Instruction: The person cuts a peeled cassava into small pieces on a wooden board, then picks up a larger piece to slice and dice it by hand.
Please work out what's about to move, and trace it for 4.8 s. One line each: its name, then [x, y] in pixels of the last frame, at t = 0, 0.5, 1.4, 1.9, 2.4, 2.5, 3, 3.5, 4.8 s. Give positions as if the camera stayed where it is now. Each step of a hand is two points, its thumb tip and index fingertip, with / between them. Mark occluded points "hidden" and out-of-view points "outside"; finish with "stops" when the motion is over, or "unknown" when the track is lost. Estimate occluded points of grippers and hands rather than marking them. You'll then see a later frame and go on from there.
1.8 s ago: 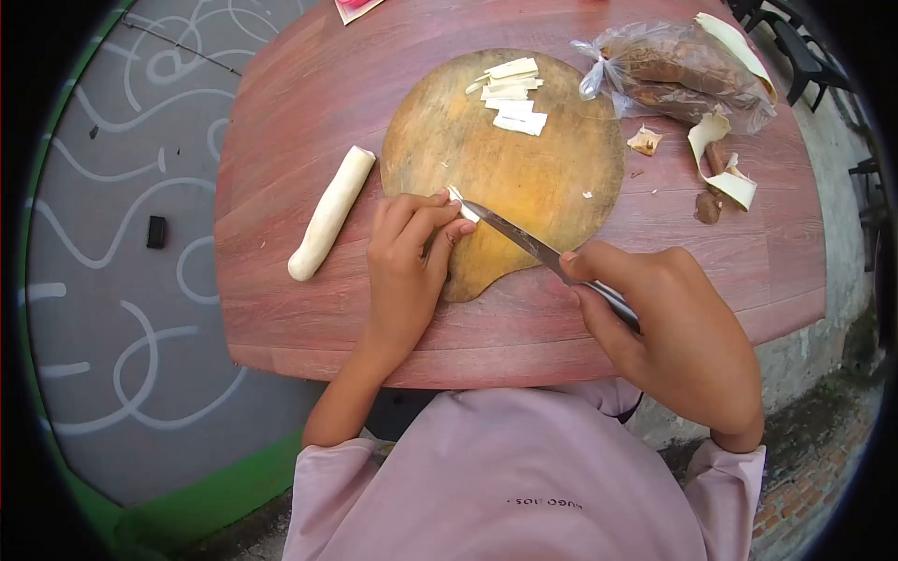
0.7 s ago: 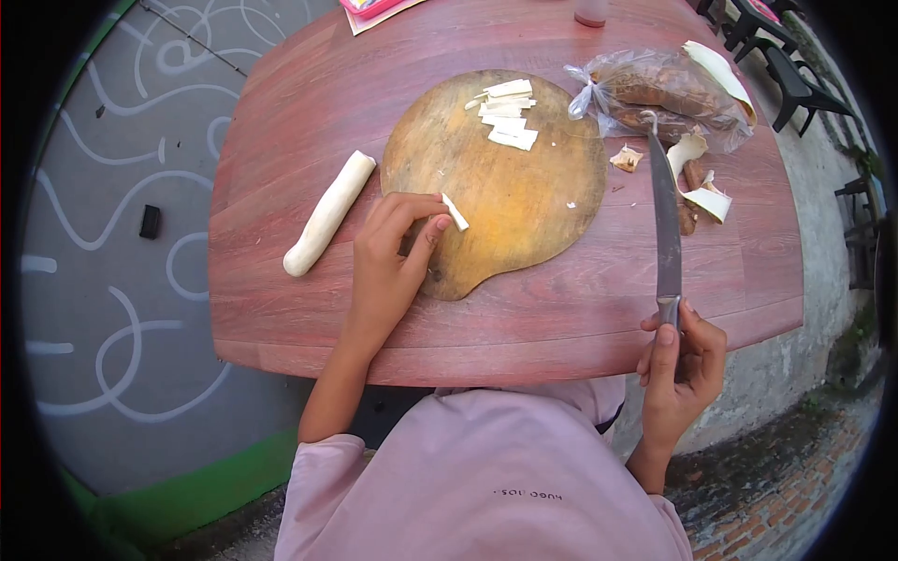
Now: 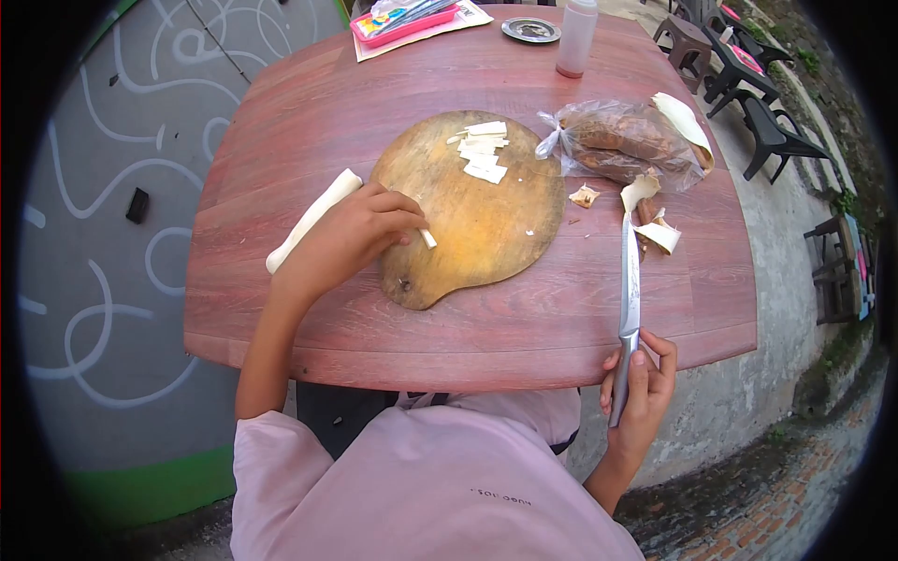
steel kitchen knife: [630, 316] [597, 315] [487, 259] [482, 259] [468, 260] [468, 260] [464, 259] [464, 259] [476, 286]
small cassava slice: [427, 236] [427, 225] [434, 226] [444, 233] [446, 233] [446, 233] [446, 234] [446, 235] [457, 260]
left hand: [408, 239]/[418, 230] [420, 225]/[426, 219] [431, 244]/[432, 210] [446, 251]/[443, 218] [445, 249]/[442, 227] [445, 249]/[442, 228] [443, 250]/[441, 233] [440, 250]/[439, 235] [449, 276]/[446, 256]
right hand: [639, 350]/[639, 332] [610, 352]/[611, 331] [494, 312]/[503, 280] [486, 313]/[497, 278] [478, 322]/[485, 283] [477, 321]/[484, 282] [473, 320]/[473, 285] [474, 320]/[477, 286] [484, 336]/[491, 308]

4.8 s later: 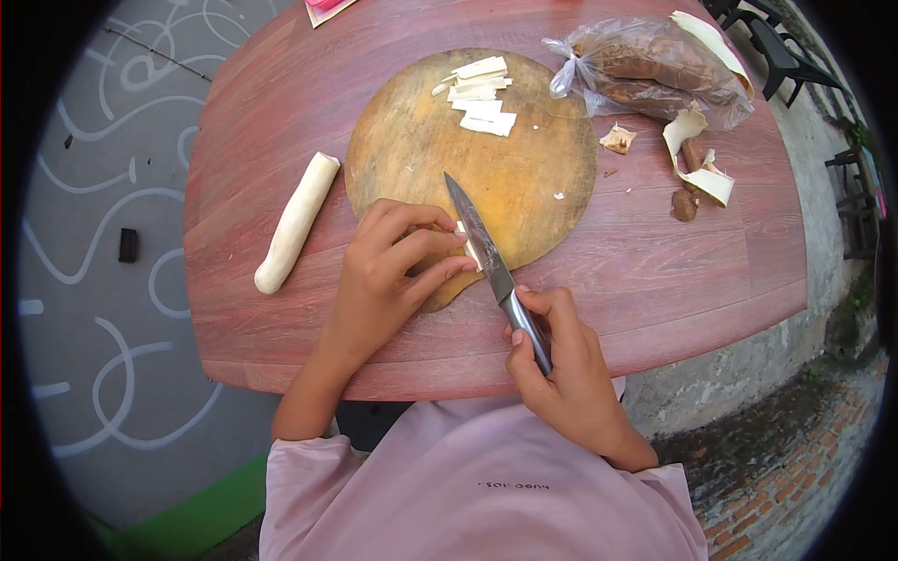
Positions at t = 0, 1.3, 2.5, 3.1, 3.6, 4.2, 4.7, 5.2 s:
steel kitchen knife: [498, 276] [502, 281] [481, 274] [488, 277] [485, 277] [617, 241] [613, 239] [604, 233]
small cassava slice: [469, 248] [462, 243] [445, 252] [445, 252] [445, 252] [438, 275] [494, 178] hidden
thin cassava strip: hidden hidden hidden hidden [474, 252] [469, 248] [495, 176] hidden
left hand: [463, 267]/[454, 244] [463, 272]/[458, 247] [409, 220]/[401, 215] [604, 182]/[617, 74] [538, 136]/outside [439, 284]/[449, 234] [482, 186]/[478, 169] [491, 131]/[495, 45]
right hand: [516, 339]/[521, 303] [512, 346]/[514, 314] [501, 348]/[496, 307] [508, 346]/[496, 304] [504, 341]/[498, 307] [613, 284]/[632, 250] [608, 290]/[627, 256] [603, 294]/[621, 257]

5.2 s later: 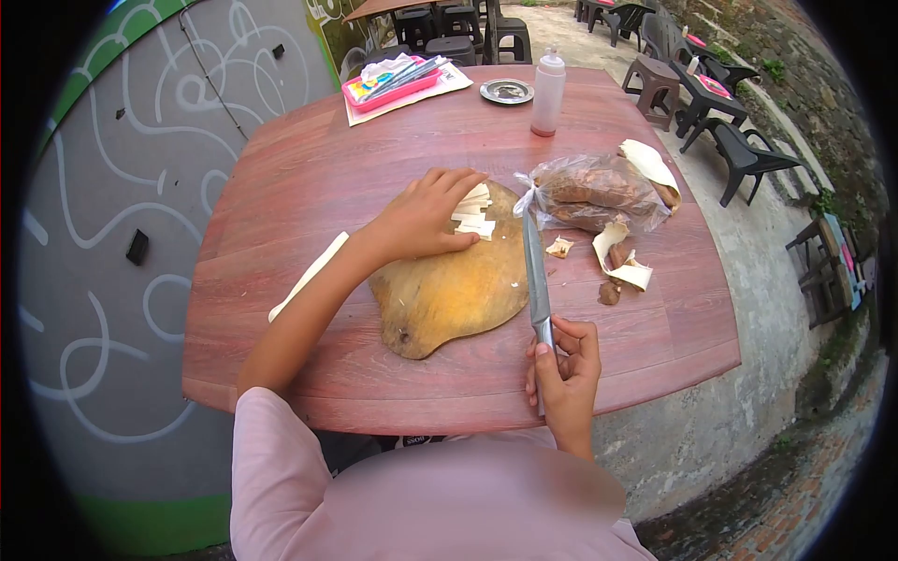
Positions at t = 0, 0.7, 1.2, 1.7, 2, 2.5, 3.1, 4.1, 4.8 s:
steel kitchen knife: [539, 304] [536, 303] [535, 306] [543, 314] [538, 315] [527, 312] [517, 312] [426, 296] [427, 299]
long peeled cassava: [309, 275] [309, 275] [309, 275] [309, 275] [316, 278] [375, 261] [376, 273] stops
left hand: [471, 237]/[481, 178] [473, 240]/[489, 181] [482, 240]/[498, 188] [339, 245]/[332, 211] [335, 280]/[321, 260] [387, 277]/[376, 247] [353, 316]/[352, 270] [356, 312]/[352, 284] [359, 312]/[355, 280]
right hand: [537, 345]/[551, 322] [536, 345]/[548, 320] [533, 345]/[542, 322] [544, 351]/[556, 324] [542, 352]/[554, 326] [530, 347]/[543, 326] [521, 346]/[532, 324] [439, 334]/[436, 311] [435, 336]/[434, 310]

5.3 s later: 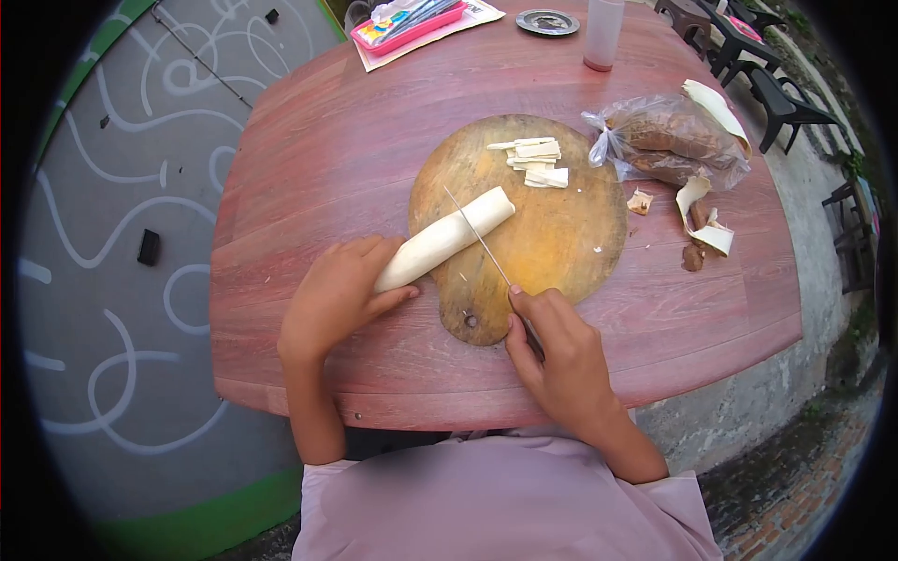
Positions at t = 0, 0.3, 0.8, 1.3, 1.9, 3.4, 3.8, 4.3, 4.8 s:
left hand: [415, 294]/[401, 247] [420, 294]/[404, 247] [420, 290]/[399, 252] [511, 89]/[507, 73] [563, 125]/[562, 97] [547, 111]/[542, 77] [531, 89]/[527, 63] [461, 251]/[431, 243] [465, 250]/[436, 236]
right hand: [515, 326]/[511, 293] [511, 329]/[510, 289] [509, 337]/[510, 293] [524, 336]/[516, 305] [528, 337]/[521, 302] [540, 335]/[525, 301] [539, 332]/[525, 295] [532, 323]/[526, 297] [524, 321]/[525, 309]

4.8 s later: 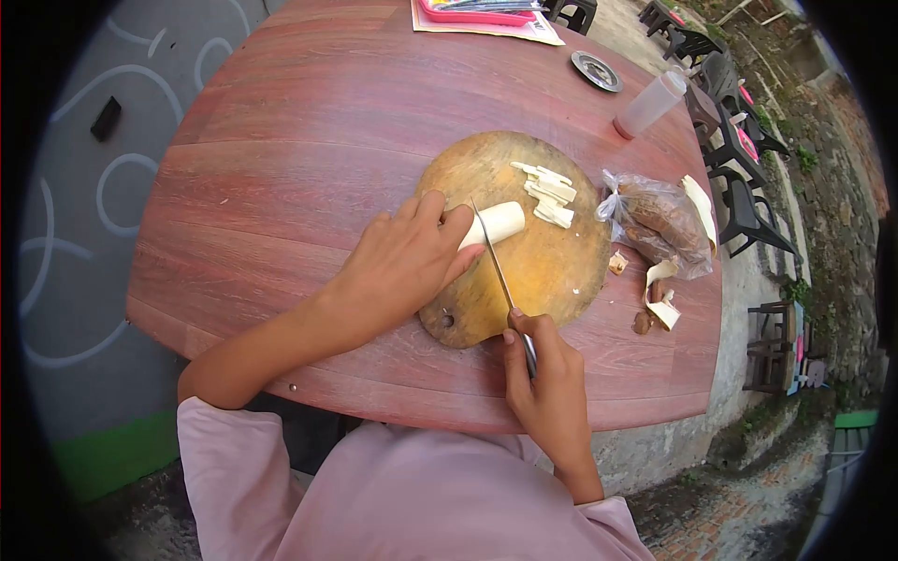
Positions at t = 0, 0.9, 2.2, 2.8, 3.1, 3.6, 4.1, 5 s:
steel kitchen knife: [507, 292] [489, 311] [478, 282] [480, 280] [481, 287] [483, 290] [480, 300] [458, 353]
long peeled cassava: [471, 231] [495, 239] [498, 242] [377, 313] stops
left hand: [474, 253]/[449, 229] [454, 275]/[435, 250] [453, 270]/[432, 248] [608, 159]/[611, 114] [607, 89]/[602, 67] [424, 438]/[429, 400] [361, 410]/[362, 399] [280, 410]/[264, 404]
right hand: [511, 338]/[514, 327] [487, 351]/[496, 335] [475, 321]/[481, 306] [478, 323]/[484, 306] [480, 324]/[487, 310] [495, 312]/[493, 305] [489, 317]/[492, 300] [454, 380]/[475, 344]

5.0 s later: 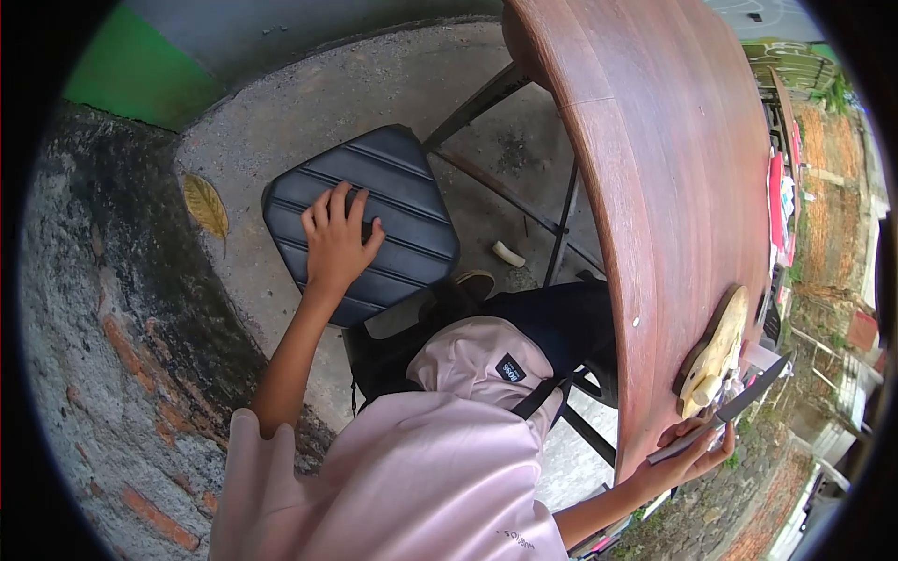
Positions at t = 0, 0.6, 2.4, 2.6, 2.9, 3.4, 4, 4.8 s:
steel kitchen knife: [723, 415] [669, 532] [472, 532] hidden hidden hidden [490, 529] [556, 471]
long peeled cassava: [508, 254] [508, 254] [508, 254] [508, 254] [504, 267] [500, 281] [535, 472] [552, 457]
left hand: [373, 220]/[361, 192] [383, 226]/[386, 190] [514, 268]/[519, 255] unknown
right hand: [717, 428]/[728, 417] [660, 534]/[664, 534] [470, 541]/[475, 529] unknown

